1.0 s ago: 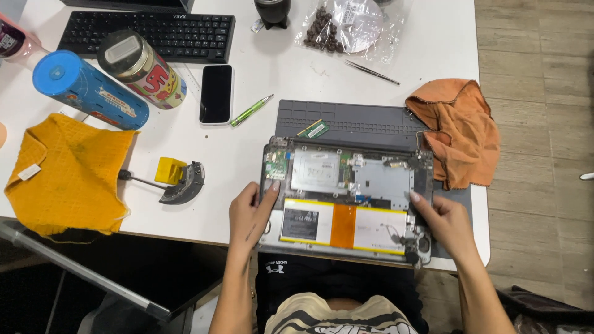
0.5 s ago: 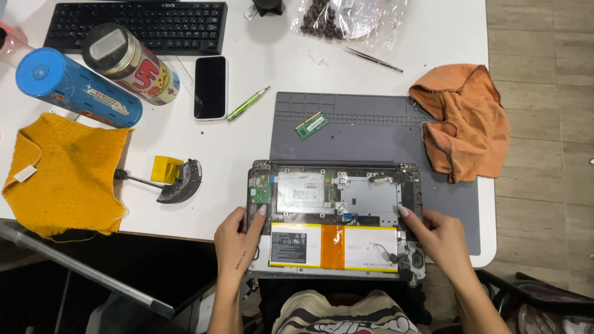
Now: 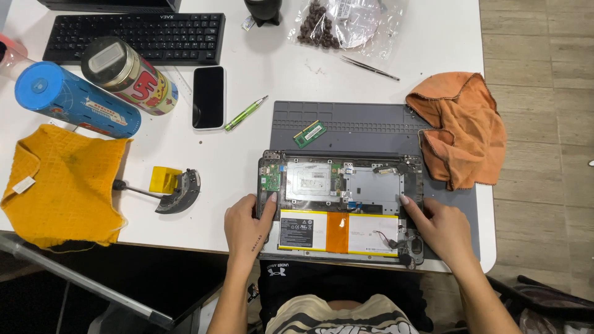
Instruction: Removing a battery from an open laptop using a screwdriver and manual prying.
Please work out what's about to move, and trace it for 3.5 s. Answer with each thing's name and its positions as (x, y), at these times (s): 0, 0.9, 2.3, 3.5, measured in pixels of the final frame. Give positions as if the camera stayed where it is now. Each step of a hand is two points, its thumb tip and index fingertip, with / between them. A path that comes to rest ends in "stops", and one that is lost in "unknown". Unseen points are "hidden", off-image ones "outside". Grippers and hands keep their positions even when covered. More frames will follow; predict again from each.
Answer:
open laptop with exposed battery: (340, 206) (340, 207) (348, 197) (380, 186)
dark laptop bottom cover: hidden hidden (251, 171) (269, 210)
left hand: (273, 196)/(263, 218) (272, 199)/(259, 215) (250, 194)/(247, 219) (243, 203)/(238, 231)
right hand: (404, 199)/(425, 229) (405, 204)/(434, 227) (425, 196)/(433, 217) (454, 184)/(442, 177)

